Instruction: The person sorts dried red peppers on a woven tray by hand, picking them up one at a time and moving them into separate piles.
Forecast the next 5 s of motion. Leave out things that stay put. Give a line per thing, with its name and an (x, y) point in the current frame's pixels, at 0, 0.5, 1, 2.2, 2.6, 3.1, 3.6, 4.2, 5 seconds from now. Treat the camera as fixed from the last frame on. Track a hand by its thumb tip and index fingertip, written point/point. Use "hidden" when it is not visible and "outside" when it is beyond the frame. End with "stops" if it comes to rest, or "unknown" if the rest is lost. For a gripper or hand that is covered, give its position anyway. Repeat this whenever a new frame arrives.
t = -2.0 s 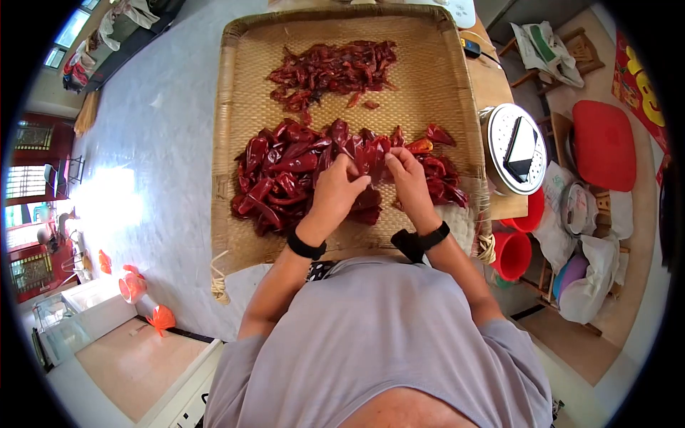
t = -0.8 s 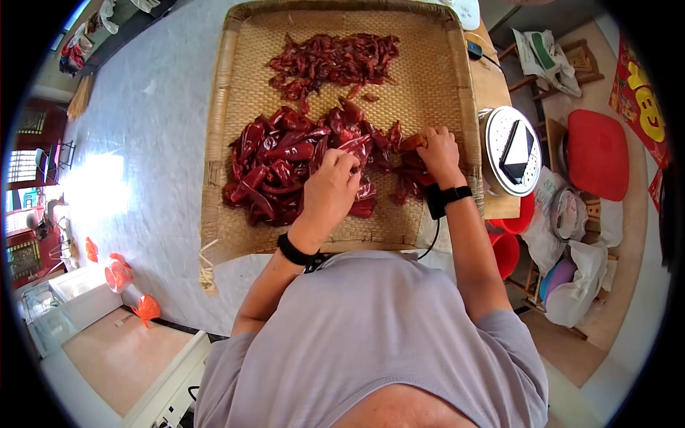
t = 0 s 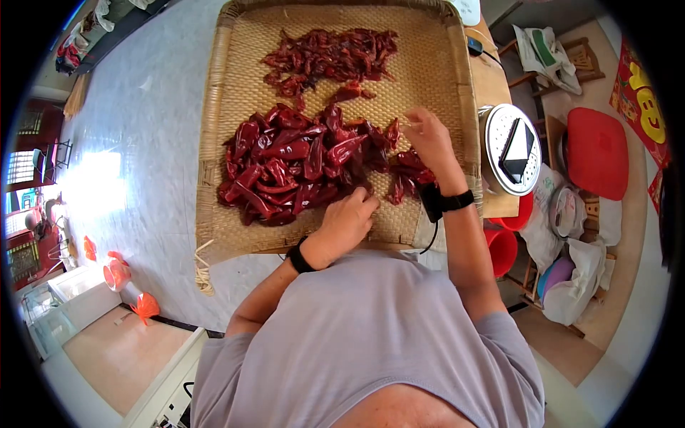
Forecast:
short dried red pepper: (346, 94) (341, 93) (350, 107) (356, 108) stops
dark dried red pepper: hidden hidden hidden (397, 189) (397, 189) (397, 189) (387, 201) (367, 199) (351, 203)
left hand: (366, 220)/(372, 208) (359, 224)/(367, 208) (361, 226)/(366, 212) (373, 216)/(378, 204) (372, 227)/(379, 216) (371, 231)/(378, 219) (378, 219)/(384, 192) (368, 231)/(381, 211) (370, 233)/(380, 214)
right hand: (401, 126)/(406, 111) (357, 105)/(350, 98) (371, 118)/(369, 118) (429, 163)/(426, 149) (432, 158)/(434, 146) (414, 161)/(419, 148) (386, 205)/(387, 194) (430, 193)/(434, 179) (425, 174)/(422, 162)

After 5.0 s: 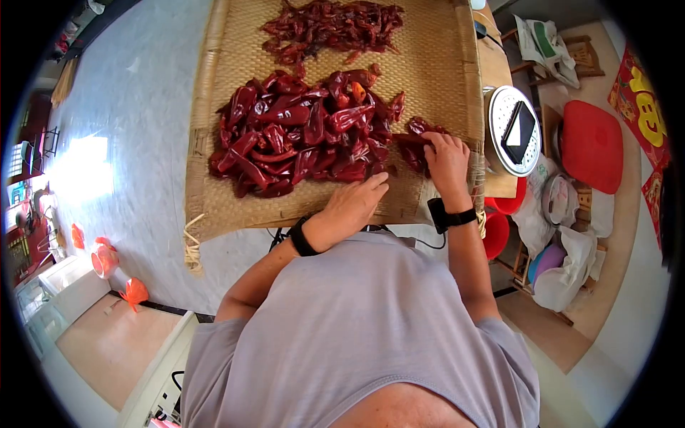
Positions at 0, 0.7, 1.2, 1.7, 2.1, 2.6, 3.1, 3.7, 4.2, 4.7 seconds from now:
slim dried red pepper: (409, 140) (415, 151) (414, 159) (396, 162) (381, 161) (381, 161) (381, 161) (381, 161) hidden hidden
plump dark red pepper: hidden hidden hidden (444, 168) (442, 168) (438, 169) (435, 169) (426, 176) (389, 180) (389, 180)
left hand: (372, 205)/(384, 186) (371, 209)/(380, 188) (379, 190)/(384, 172) (368, 185)/(374, 171) (371, 196)/(375, 180) (370, 198)/(376, 182) (369, 195)/(377, 179) (372, 192)/(378, 177) (370, 197)/(375, 181) (368, 200)/(375, 184)
right hand: (430, 147)/(427, 135) (418, 172)/(425, 159) (417, 170)/(422, 162) (398, 173)/(399, 159) (411, 156)/(414, 140) (410, 138)/(415, 125) (444, 173)/(447, 155) (426, 178)/(435, 165) (411, 173)/(416, 168) (435, 153)/(433, 144)

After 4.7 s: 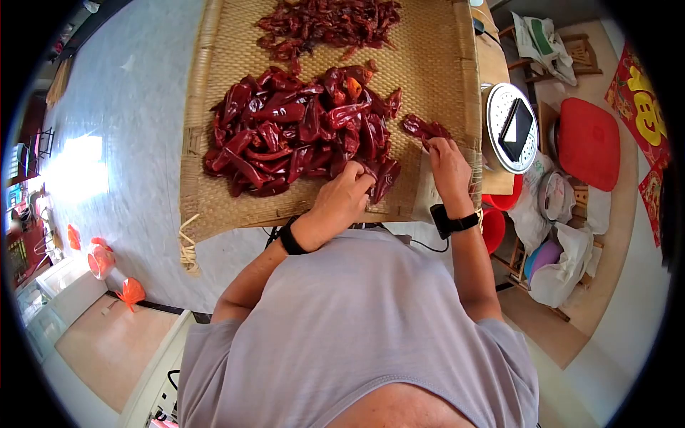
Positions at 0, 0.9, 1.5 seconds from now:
glossy dried red pepper: (414, 125) (390, 106) (389, 108)
narrow dark red pepper: (429, 144) (423, 132) (419, 124)
right hand: (432, 150)/(430, 141) (400, 106)/(396, 100) (427, 126)/(430, 116)

